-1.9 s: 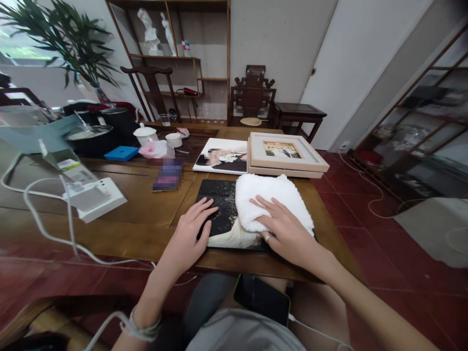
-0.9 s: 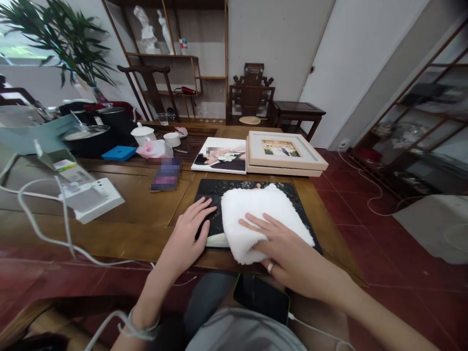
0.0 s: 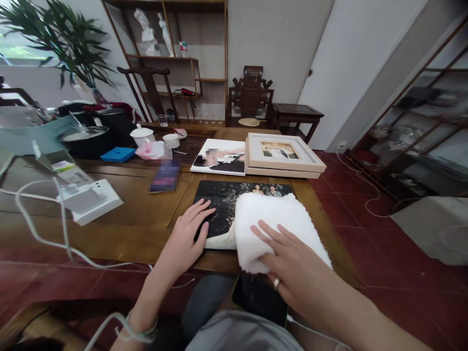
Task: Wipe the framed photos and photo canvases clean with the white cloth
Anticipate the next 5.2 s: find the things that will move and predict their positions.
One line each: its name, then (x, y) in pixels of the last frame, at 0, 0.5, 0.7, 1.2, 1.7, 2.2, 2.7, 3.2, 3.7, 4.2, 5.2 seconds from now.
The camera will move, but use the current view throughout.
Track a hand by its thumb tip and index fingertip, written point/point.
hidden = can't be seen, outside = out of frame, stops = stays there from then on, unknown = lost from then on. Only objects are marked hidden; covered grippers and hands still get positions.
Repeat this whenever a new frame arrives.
white cloth: (279, 231) (274, 196) (270, 196) (255, 224) (256, 216) (256, 212) (272, 195) (258, 220) (272, 191) (259, 222) (261, 199)
right hand: (274, 270)/(254, 261) (268, 218)/(252, 214) (260, 221)/(246, 214) (260, 262)/(236, 259) (262, 251)/(237, 249) (262, 242)/(240, 240) (263, 218)/(248, 212) (272, 254)/(245, 254) (265, 213)/(250, 208) (271, 260)/(245, 259) (255, 224)/(240, 221)

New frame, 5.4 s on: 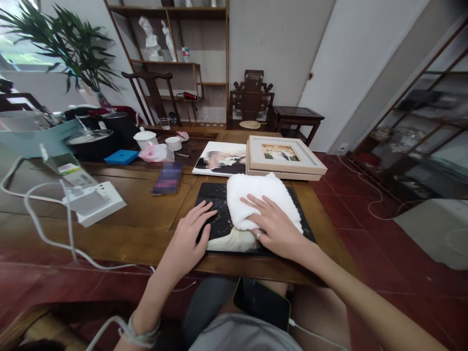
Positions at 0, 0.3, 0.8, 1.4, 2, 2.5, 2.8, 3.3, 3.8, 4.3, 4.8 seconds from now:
white cloth: (263, 203) (263, 202) (258, 233) (288, 216) (290, 194) (250, 209) (275, 243) (288, 192) (265, 236) (283, 194) (260, 212)
right hand: (256, 228)/(242, 224) (256, 228)/(243, 224) (265, 274)/(244, 272) (273, 245)/(260, 235) (280, 212)/(268, 207) (242, 239)/(227, 233) (290, 281)/(259, 274) (279, 209)/(267, 204) (274, 275)/(247, 269) (273, 214)/(260, 208) (260, 239)/(243, 235)

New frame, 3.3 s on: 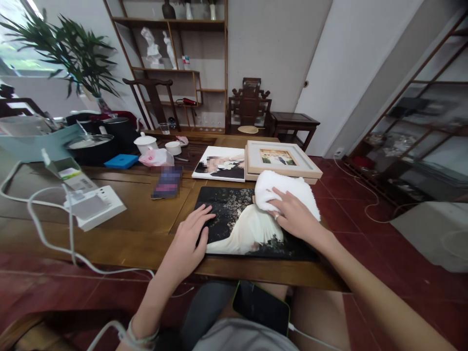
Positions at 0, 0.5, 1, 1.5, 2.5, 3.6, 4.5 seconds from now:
white cloth: (286, 196) (264, 238) (281, 197) (259, 215) (262, 218) (296, 204) (294, 201)
right hand: (277, 212)/(265, 208) (272, 277)/(246, 272) (271, 217)/(259, 211) (259, 242)/(242, 238) (263, 246)/(245, 242) (287, 223)/(275, 217) (284, 218)/(272, 211)

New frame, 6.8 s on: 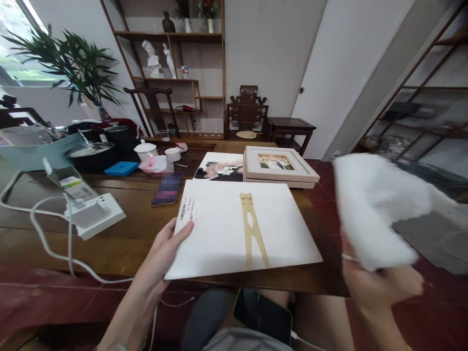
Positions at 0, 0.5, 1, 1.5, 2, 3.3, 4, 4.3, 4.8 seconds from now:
white cloth: hidden (294, 229) (292, 231) (286, 216) (284, 216) (297, 256) (267, 206) (258, 247) (252, 203)
left hand: (197, 222)/(194, 216) (208, 233)/(199, 223) (205, 234)/(193, 218) (212, 238)/(210, 217) (211, 237)/(210, 218) (208, 234)/(208, 218) (207, 234)/(209, 218) (207, 234)/(209, 218) (203, 232)/(209, 219)

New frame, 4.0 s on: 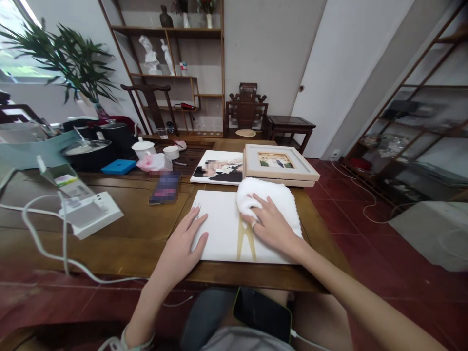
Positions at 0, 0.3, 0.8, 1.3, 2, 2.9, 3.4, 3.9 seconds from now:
white cloth: (268, 205) (258, 246) (252, 202) (242, 255) (229, 241) (224, 196) (274, 199) (279, 207)
left hand: (207, 233)/(208, 217) (207, 233)/(208, 217) (202, 231)/(208, 217) (198, 229)/(208, 217) (197, 222)/(199, 205) (203, 228)/(208, 216) stops
right hand: (245, 217)/(243, 216) (235, 285)/(232, 281) (233, 222)/(231, 217) (238, 304)/(228, 294) (207, 285)/(206, 274) (205, 207)/(209, 211) (262, 208)/(263, 216) (269, 228)/(259, 223)

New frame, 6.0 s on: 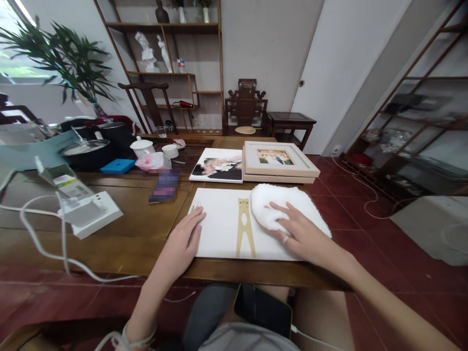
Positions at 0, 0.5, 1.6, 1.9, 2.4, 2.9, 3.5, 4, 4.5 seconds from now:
white cloth: (288, 211) (289, 228) (278, 210) (269, 197) (253, 236) (248, 199) (252, 240) (246, 203) (249, 237)
right hand: (274, 231)/(268, 229) (282, 255)/(268, 252) (264, 232)/(256, 230) (249, 210)/(246, 206) (239, 278)/(232, 268) (233, 217)/(229, 213) (229, 280)/(225, 273) (228, 222)/(225, 218) (223, 273)/(220, 265)

